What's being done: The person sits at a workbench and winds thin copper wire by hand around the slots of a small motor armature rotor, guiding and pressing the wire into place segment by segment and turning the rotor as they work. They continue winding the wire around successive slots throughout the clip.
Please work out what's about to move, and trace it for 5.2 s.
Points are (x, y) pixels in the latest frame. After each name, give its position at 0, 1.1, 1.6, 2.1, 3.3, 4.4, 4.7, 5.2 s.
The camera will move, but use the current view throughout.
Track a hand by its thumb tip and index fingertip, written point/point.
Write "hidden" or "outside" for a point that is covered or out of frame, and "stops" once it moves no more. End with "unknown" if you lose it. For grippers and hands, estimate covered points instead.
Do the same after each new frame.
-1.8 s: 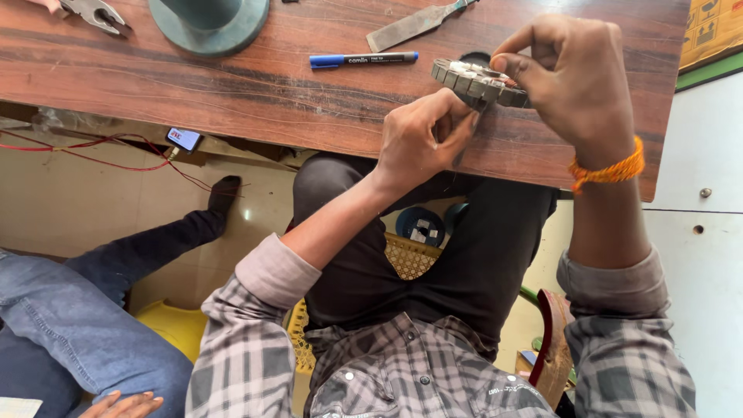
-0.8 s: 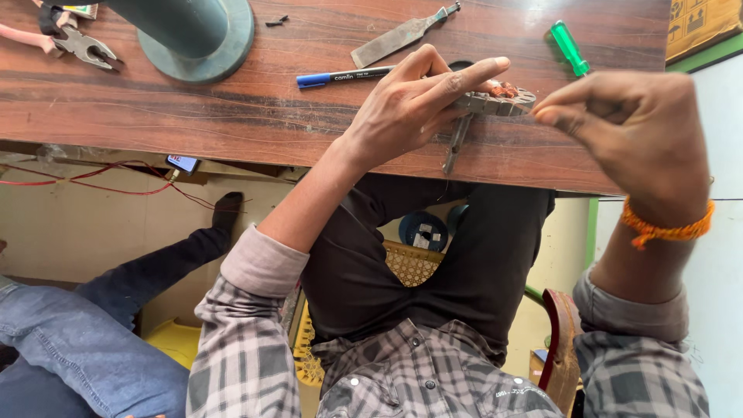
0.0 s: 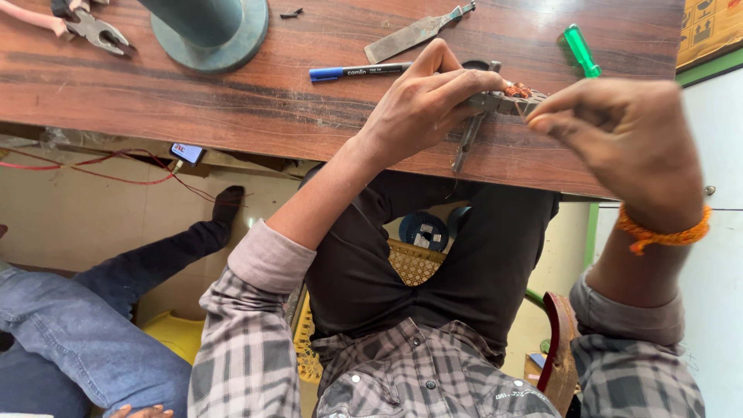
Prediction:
slotted motor armature rotor: (496, 101) (491, 99) (484, 92) (478, 90) (492, 99) (490, 93) (484, 91) (482, 91)
thin copper wire: (522, 114) (479, 131) (475, 157) (482, 103) (561, 70) (468, 166) (501, 146) (485, 89)
left hand: (482, 115)/(503, 78) (476, 115)/(500, 74) (459, 138)/(466, 129) (467, 132)/(453, 133) (481, 119)/(510, 68) (466, 140)/(481, 131) (473, 143)/(464, 136) (474, 129)/(465, 134)
right hand: (539, 122)/(538, 110) (473, 138)/(473, 127) (495, 170)/(491, 157) (495, 82)/(498, 74) (584, 51)/(592, 53) (476, 172)/(478, 166) (519, 152)/(527, 145) (497, 66)/(501, 61)

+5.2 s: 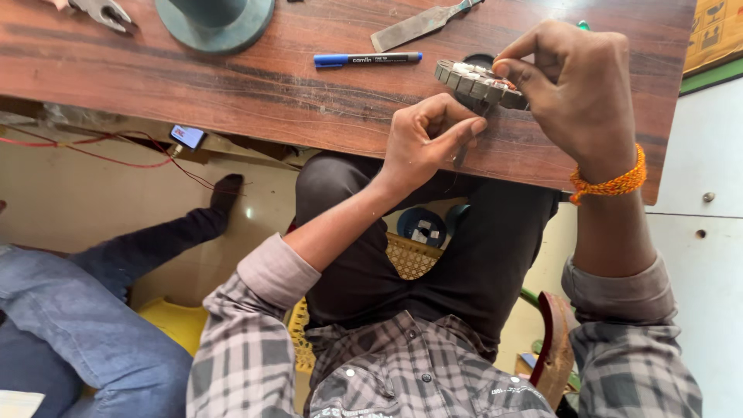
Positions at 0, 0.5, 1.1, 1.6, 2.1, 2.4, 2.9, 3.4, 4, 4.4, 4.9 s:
slotted motor armature rotor: (488, 86) (497, 85) (499, 97) (499, 96) (497, 86) (493, 85) (489, 84) (495, 86) (500, 95) stops
thin copper wire: (490, 84) (529, 56) (569, 95) (512, 134) (480, 160) (506, 138) (493, 79) (531, 56) (533, 111) (509, 129) (474, 152)
left hand: (477, 123)/(468, 129) (485, 102)/(480, 106) (489, 116)/(509, 78) (490, 114)/(504, 81) (477, 139)/(492, 126) (473, 137)/(470, 131) (475, 119)/(467, 117) (480, 116)/(484, 97) (485, 112)/(515, 51) (483, 109)/(512, 77) (466, 131)/(487, 120)
right hand: (504, 60)/(508, 55) (544, 42)/(552, 38) (600, 94)/(608, 93) (523, 154)/(529, 146) (487, 161)/(489, 156) (524, 156)/(529, 142) (510, 60)/(508, 58) (553, 39)/(562, 37) (557, 121)/(560, 114) (519, 147)/(519, 139) (484, 161)/(478, 149)

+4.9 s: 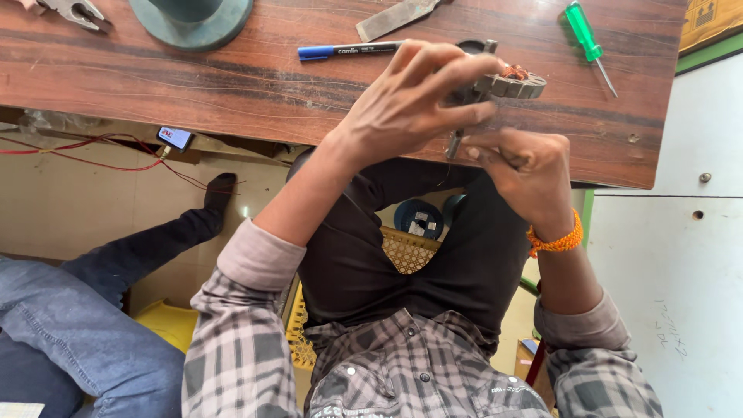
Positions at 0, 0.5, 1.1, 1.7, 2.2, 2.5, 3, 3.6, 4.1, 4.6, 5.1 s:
slotted motor armature rotor: (493, 81) (481, 72) (485, 73) (493, 83) (495, 82) (494, 80) (484, 75) (486, 70) (493, 80) (496, 85) (487, 76)
thin copper wire: (468, 142) (488, 113) (498, 43) (554, 63) (489, 124) (466, 144) (490, 134) (505, 44) (555, 64) (506, 113) (480, 148)
left hand: (459, 121)/(479, 109) (468, 127)/(455, 120) (475, 101)/(461, 99) (476, 98)/(510, 47) (479, 96)/(507, 70) (465, 115)/(500, 88) (461, 129)/(459, 124) (469, 101)/(457, 102) (476, 96)/(512, 41) (483, 96)/(513, 67) (464, 126)/(473, 115)
right hand: (478, 150)/(471, 138) (504, 108)/(514, 106) (514, 23)/(517, 21) (580, 51)/(591, 50) (492, 137)/(497, 129) (474, 148)/(477, 144) (505, 139)/(509, 127) (520, 29)/(523, 27) (586, 54)/(583, 49) (519, 129)/(517, 121) (488, 151)/(485, 140)

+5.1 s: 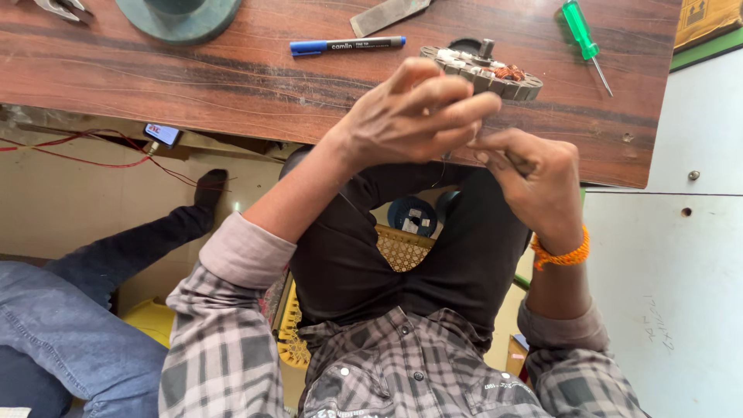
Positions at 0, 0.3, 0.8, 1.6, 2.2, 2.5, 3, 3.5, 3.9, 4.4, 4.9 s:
slotted motor armature rotor: (483, 73) (479, 72) (474, 70) (489, 83) (487, 78) (481, 72) (474, 70) (482, 75) (492, 86) (492, 85) (480, 74)
thin copper wire: (475, 146) (489, 120) (476, 59) (520, 96) (461, 135) (482, 136) (478, 66) (530, 57) (561, 88) (478, 131) (464, 142)
left hand: (459, 124)/(469, 113) (450, 125)/(455, 115) (461, 102)/(446, 101) (470, 99)/(495, 58) (453, 123)/(476, 112) (457, 126)/(459, 116) (469, 106)/(462, 113) (473, 106)/(471, 97) (474, 102)/(515, 37) (463, 106)/(493, 48) (448, 116)/(453, 112)
right hand: (483, 149)/(480, 139) (501, 119)/(516, 118) (491, 39)/(497, 36) (540, 103)/(545, 96) (464, 133)/(469, 127) (498, 146)/(497, 130) (491, 46)/(492, 40) (553, 47)/(560, 46) (587, 86)/(594, 84) (482, 156)/(475, 147) (478, 152)/(475, 140)

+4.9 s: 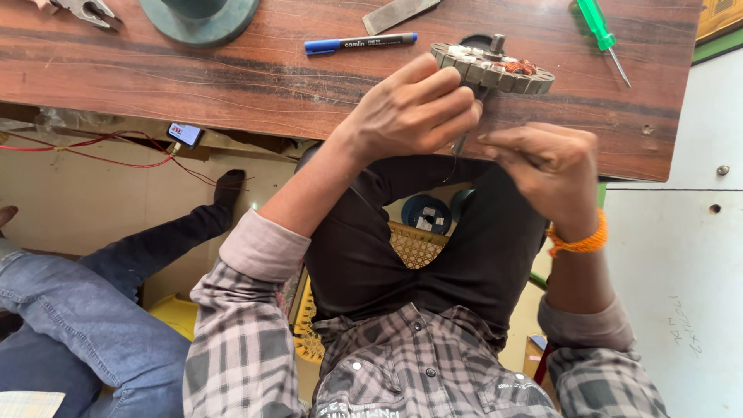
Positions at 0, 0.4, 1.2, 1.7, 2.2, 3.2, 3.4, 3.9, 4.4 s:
thin copper wire: (477, 137) (497, 87) (528, 33) (538, 95) (472, 128) (490, 101) (486, 64) (488, 47) (531, 37)
left hand: (460, 112)/(465, 107) (477, 107)/(464, 106) (481, 98)/(486, 81) (484, 98)/(514, 46) (488, 98)/(512, 58) (475, 123)/(475, 106) (469, 104)/(472, 95) (460, 95)/(466, 97) (460, 94)/(452, 69)
right hand: (492, 147)/(488, 135) (511, 82)/(520, 77) (551, 17)/(562, 17) (558, 86)/(568, 81) (468, 146)/(480, 141) (506, 89)/(521, 87) (498, 40)/(503, 40) (499, 29)/(504, 24) (569, 19)/(578, 16)

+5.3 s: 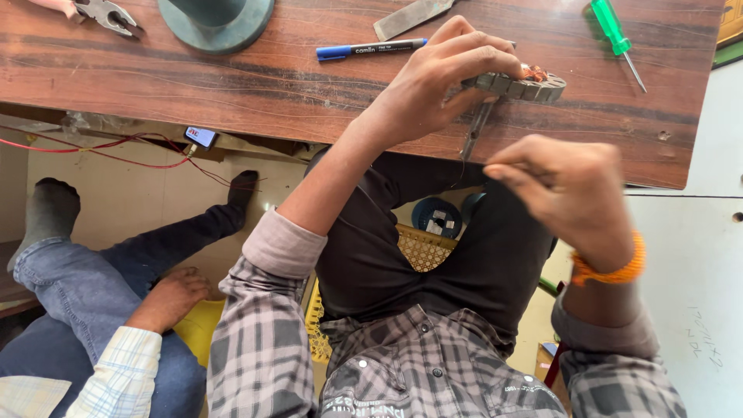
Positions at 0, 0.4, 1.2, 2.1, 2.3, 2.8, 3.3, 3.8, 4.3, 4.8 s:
slotted motor armature rotor: (511, 84) (509, 77) (497, 73) (514, 83) (511, 85) (514, 85) (507, 76) (496, 74) (512, 75) (516, 86)
thin copper wire: (492, 142) (470, 159) (500, 66) (572, 49) (583, 66) (495, 135) (504, 143) (498, 63) (545, 46) (544, 94)
left hand: (494, 98)/(520, 64) (482, 143)/(491, 120) (489, 114)/(485, 111) (496, 102)/(532, 62) (496, 103)/(529, 41) (499, 106)/(516, 60) (488, 125)/(483, 115) (488, 108)/(466, 109) (495, 103)/(515, 92) (503, 104)/(535, 54)
right hand: (491, 168)/(497, 159) (473, 162)/(476, 154) (509, 45)/(516, 41) (596, 37)/(602, 33) (615, 60)/(621, 52) (498, 150)/(498, 143) (513, 156)/(517, 139) (515, 43)/(519, 43) (563, 29)/(573, 27) (562, 103)/(572, 94)

